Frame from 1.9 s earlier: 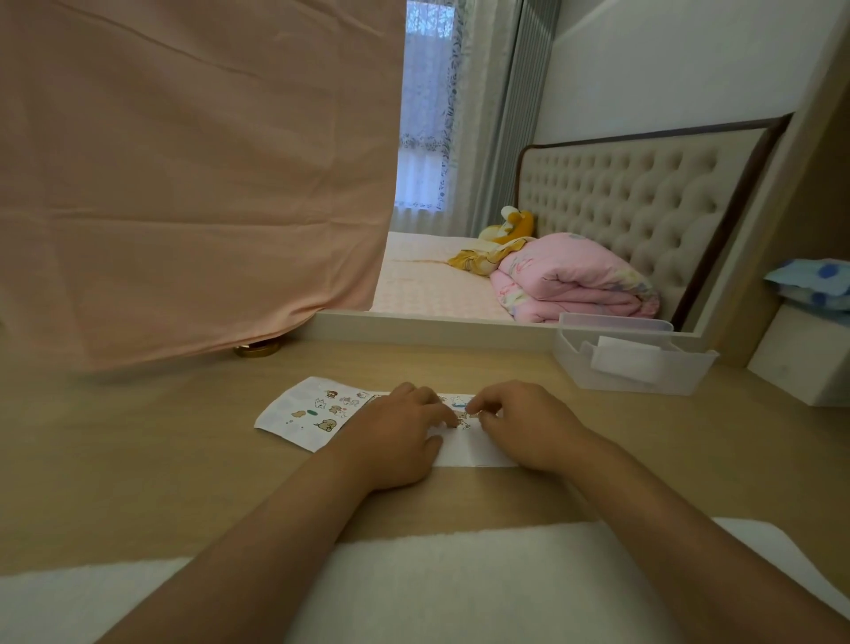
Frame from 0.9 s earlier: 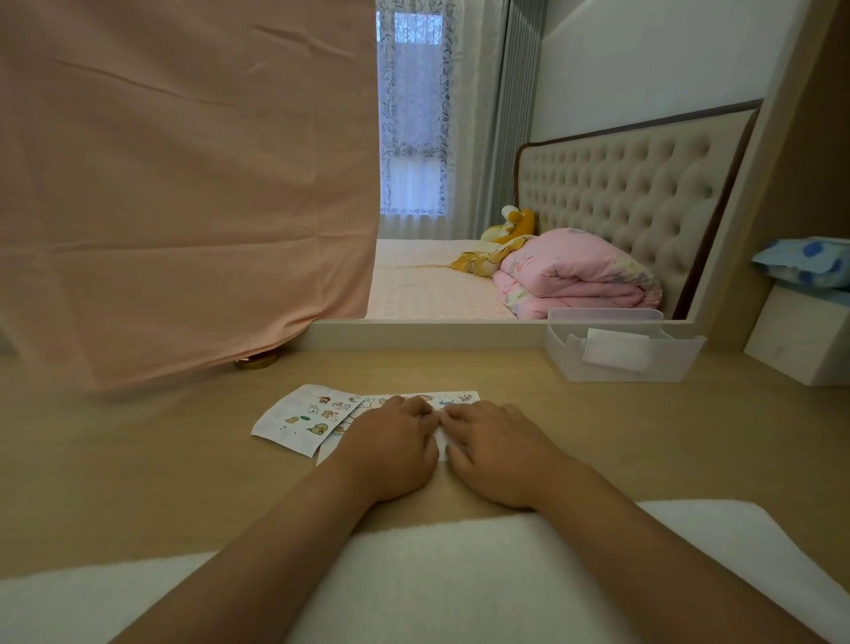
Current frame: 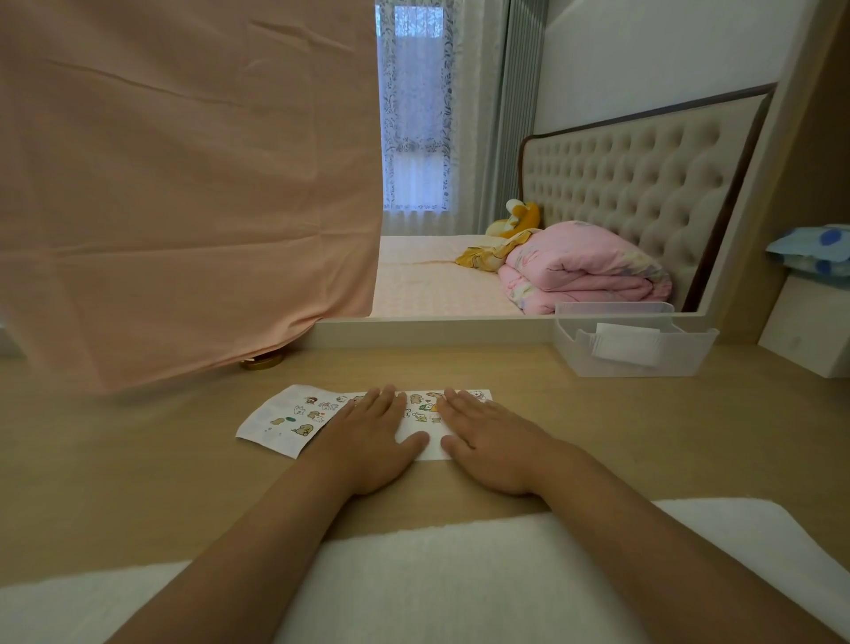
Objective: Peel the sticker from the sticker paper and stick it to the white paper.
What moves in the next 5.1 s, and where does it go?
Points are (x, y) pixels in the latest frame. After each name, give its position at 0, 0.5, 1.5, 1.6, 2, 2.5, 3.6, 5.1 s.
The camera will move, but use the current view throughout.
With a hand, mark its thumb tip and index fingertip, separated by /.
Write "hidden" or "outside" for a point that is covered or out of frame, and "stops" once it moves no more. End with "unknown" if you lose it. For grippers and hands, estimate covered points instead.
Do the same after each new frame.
sticker sheet with cartoon prints: (292, 420) (292, 420) (292, 420) (292, 420) (242, 420) (172, 424) (382, 394) (350, 457)
small green and brown sticker: (290, 420) (290, 420) (290, 420) hidden hidden hidden (407, 379) hidden
left hand: (424, 430)/(404, 384) (419, 425)/(419, 389) (427, 406)/(399, 374) (409, 391)/(398, 363) (285, 451)/(285, 392) (304, 433)/(298, 410) (395, 403)/(391, 399) (401, 419)/(415, 428)
right hand: (445, 435)/(438, 392) (448, 426)/(441, 389) (439, 427)/(451, 379) (428, 421)/(435, 375) (323, 441)/(313, 394) (307, 418)/(285, 408) (442, 388)/(440, 373) (421, 410)/(407, 411)

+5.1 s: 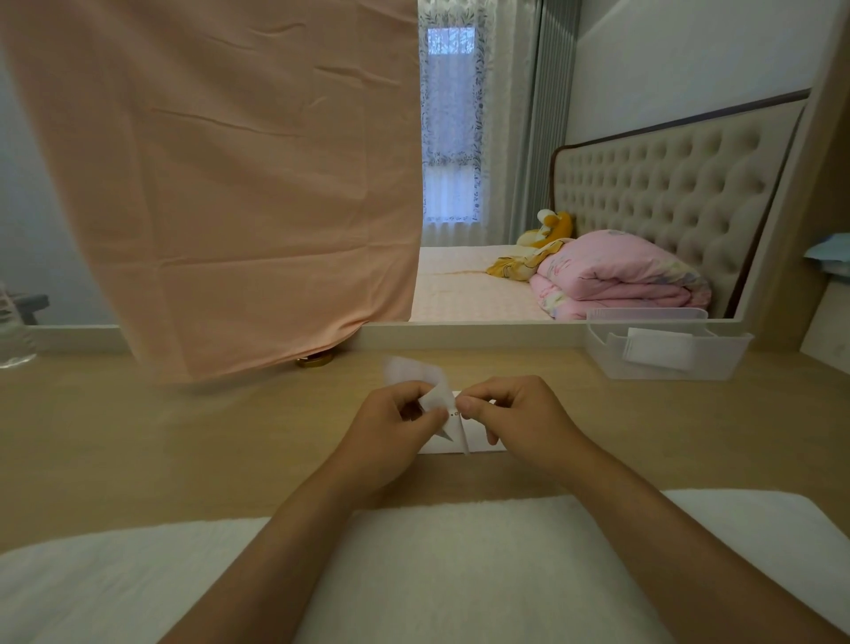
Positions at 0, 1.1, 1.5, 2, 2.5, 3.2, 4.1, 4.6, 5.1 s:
sticker sheet with cartoon prints: (433, 396) (445, 393) (443, 399) (440, 384) (442, 368) (442, 393) (446, 387) (441, 383) (422, 398)
left hand: (445, 406)/(458, 413) (444, 399)/(447, 380) (438, 397)/(438, 370) (432, 399)/(431, 382) (444, 400)/(442, 388) (430, 394)/(429, 379) (444, 398)/(445, 378) (430, 397)/(431, 398) (407, 397)/(383, 363)
right hand: (462, 399)/(450, 399) (456, 391)/(453, 402) (459, 387)/(456, 407) (467, 383)/(462, 405) (451, 381)/(452, 388) (461, 386)/(447, 373) (453, 389)/(449, 405) (454, 386)/(449, 406) (459, 403)/(451, 413)

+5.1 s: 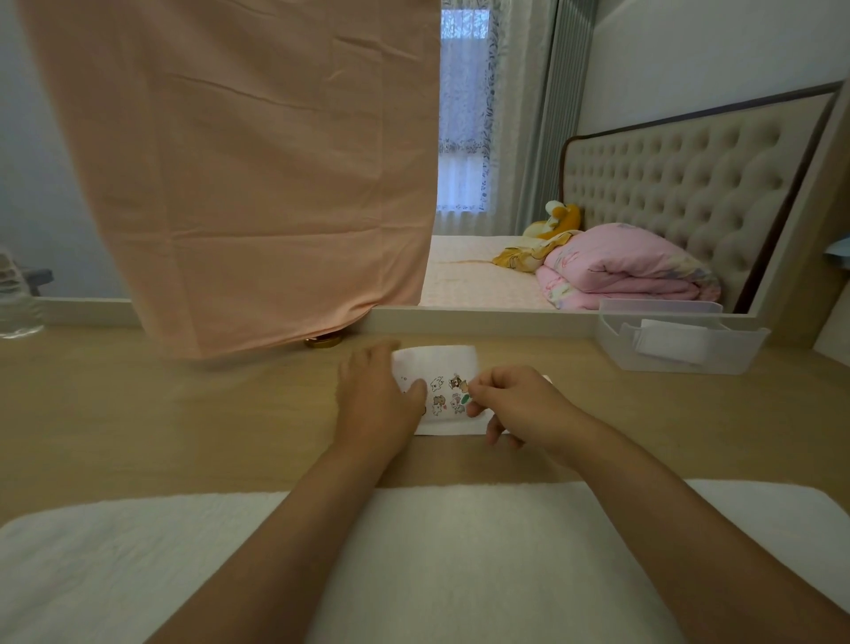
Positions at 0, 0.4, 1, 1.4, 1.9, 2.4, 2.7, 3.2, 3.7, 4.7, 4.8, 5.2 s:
sticker sheet with cartoon prints: (436, 381) (418, 387) stops
small green and brown sticker: (466, 394) (463, 386) (449, 366) (465, 363) (472, 359) (538, 376) (552, 388) (541, 393) (535, 398) (542, 396) stops
left hand: (421, 379)/(397, 344) (460, 392)/(461, 396) (449, 375)/(456, 370) (465, 380)/(474, 367) (471, 374)/(491, 369) (480, 374)/(493, 371) (507, 382)/(518, 376) (509, 391)/(520, 384) (511, 392)/(523, 382) (527, 401)/(533, 393) (529, 401)/(541, 389) (530, 403)/(537, 398)
right hand: (474, 387)/(466, 396) (481, 407)/(461, 397) (474, 379)/(459, 336) (476, 360)/(470, 363) (486, 359)/(480, 364) (543, 372)/(546, 384) (550, 385)/(557, 395) (538, 386)/(551, 398) (533, 394)/(559, 401) (564, 414)/(541, 393) (564, 412)/(542, 395) (564, 408)/(548, 390)

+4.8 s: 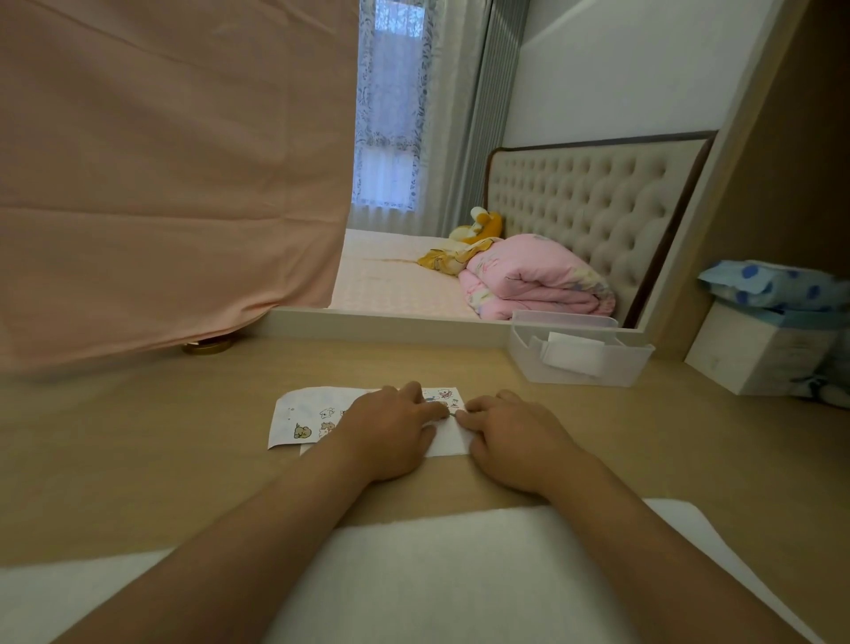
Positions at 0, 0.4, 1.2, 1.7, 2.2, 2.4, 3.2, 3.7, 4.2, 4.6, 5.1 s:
sticker sheet with cartoon prints: (313, 414) (313, 414) (313, 414) (321, 427) (318, 410) (320, 404) (288, 382) (289, 391) (295, 373) (291, 369) (280, 377)
left hand: (436, 419)/(450, 405) (437, 421)/(446, 414) (375, 381)/(392, 371) (311, 442)/(311, 411) (298, 397)/(285, 389) (305, 396)/(306, 413) (309, 395)/(323, 409) (311, 397)/(321, 413) (311, 392)/(315, 381) (316, 392)/(321, 382) (310, 385)/(310, 377)
right hand: (472, 430)/(451, 412) (471, 426)/(457, 406) (441, 411)/(429, 392) (339, 442)/(336, 404) (363, 418)/(347, 409) (365, 409)/(351, 402) (320, 408)/(320, 398) (330, 398)/(321, 402) (331, 392)/(327, 401) (325, 388)/(324, 389) (328, 391)/(327, 397)

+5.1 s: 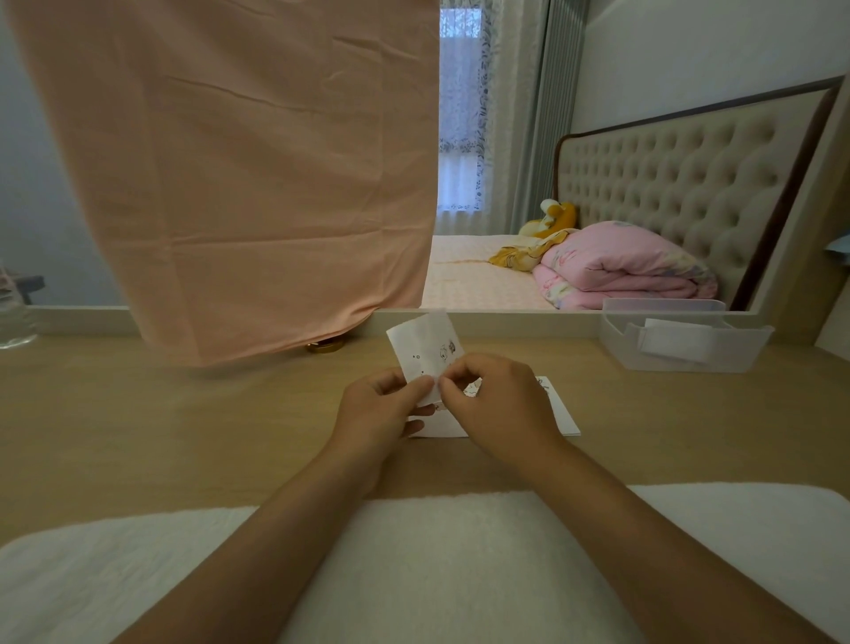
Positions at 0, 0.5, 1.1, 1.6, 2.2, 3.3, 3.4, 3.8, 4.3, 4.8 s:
sticker sheet with cartoon prints: (428, 355) (421, 354) (386, 370) (377, 384) stops
small pale cartoon sticker: (441, 377) (452, 363) (452, 361) (433, 374) (427, 382) (423, 401) (421, 400) (440, 404) (421, 414) (419, 415)
left hand: (428, 370)/(428, 364) (422, 369)/(424, 370) (388, 369)/(383, 365) (417, 361)/(434, 387) (426, 389)/(424, 381) (395, 384)/(405, 377) (391, 380)/(400, 376) (423, 423)/(424, 397) (405, 408)/(424, 395) (410, 403)/(422, 397)
right hand: (443, 376)/(442, 381) (451, 369)/(444, 380) (463, 357)/(455, 365) (445, 376)/(439, 364) (432, 387)/(430, 366) (431, 400)/(430, 404) (430, 398)/(428, 403) (444, 396)/(447, 406) (417, 402)/(431, 416) (417, 408)/(428, 415)

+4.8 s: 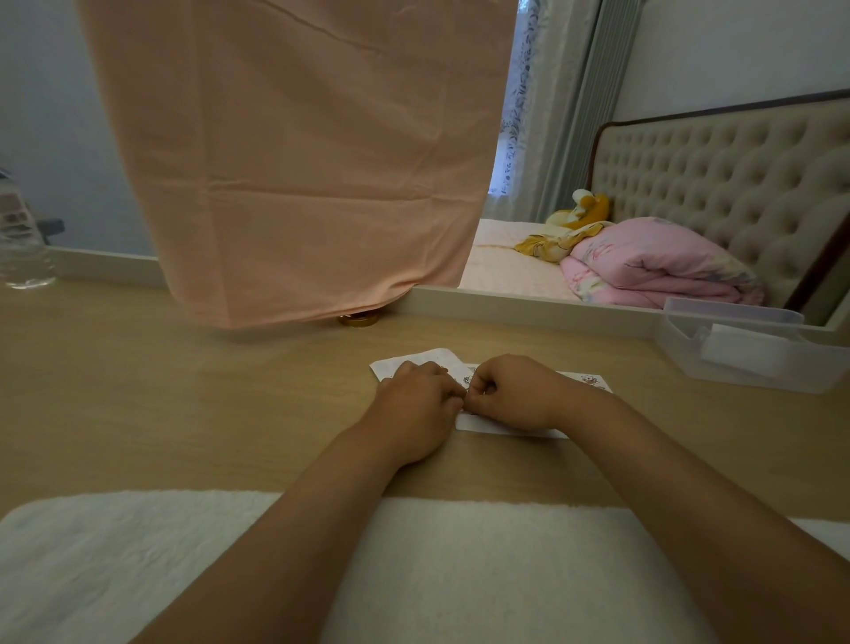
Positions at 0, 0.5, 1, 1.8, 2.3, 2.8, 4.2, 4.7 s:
sticker sheet with cartoon prints: (420, 367) (420, 367) (420, 367) (420, 367) (420, 367) (420, 367) (483, 354) (485, 330)
small pale cartoon sticker: (465, 406) (472, 408) (472, 410) hidden hidden (491, 415) stops
left hand: (457, 392)/(469, 386) (452, 406)/(478, 398) (460, 421)/(463, 427) (479, 416)/(475, 414) (488, 422)/(479, 399) (474, 418)/(457, 428) (484, 355)/(494, 372) (470, 355)/(487, 369)
right hand: (463, 398)/(474, 407) (462, 406)/(487, 397) (491, 421)/(463, 401) (488, 422)/(471, 401) (494, 421)/(476, 400) (500, 421)/(477, 406) (516, 368)/(514, 362) (488, 367)/(489, 356)

